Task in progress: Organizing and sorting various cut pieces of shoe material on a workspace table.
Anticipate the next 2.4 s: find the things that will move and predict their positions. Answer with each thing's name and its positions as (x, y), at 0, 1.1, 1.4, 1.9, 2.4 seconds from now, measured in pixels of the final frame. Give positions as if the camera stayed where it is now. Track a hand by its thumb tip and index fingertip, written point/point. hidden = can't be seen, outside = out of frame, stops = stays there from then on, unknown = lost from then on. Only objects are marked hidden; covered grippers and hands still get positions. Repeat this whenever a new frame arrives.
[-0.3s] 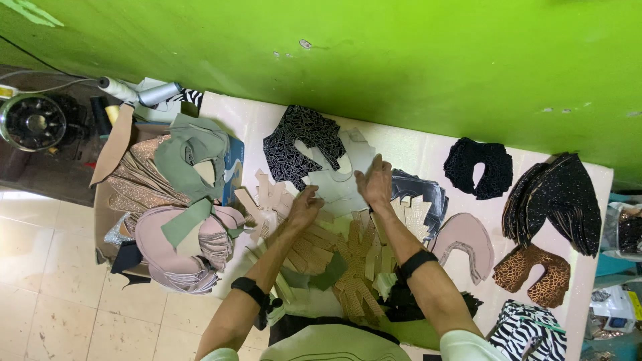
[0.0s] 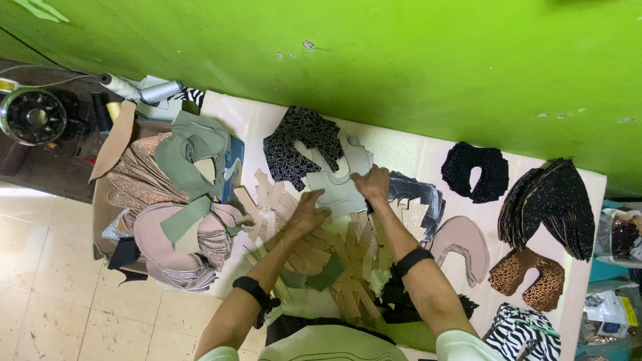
stack of black U-shaped shoe pieces with grey backing: (341, 180) (324, 180) (329, 184) (351, 225) (396, 240)
single grey-backed black shoe piece: hidden (355, 190) (393, 190) hidden hidden
left hand: (330, 210)/(321, 188) (317, 186)/(323, 183) (312, 188)/(328, 184) (338, 199)/(354, 215) (375, 226)/(374, 212)
right hand: (352, 176)/(372, 172) (369, 188)/(367, 196) (398, 168)/(385, 179) (357, 214)/(373, 180) (413, 234)/(416, 220)

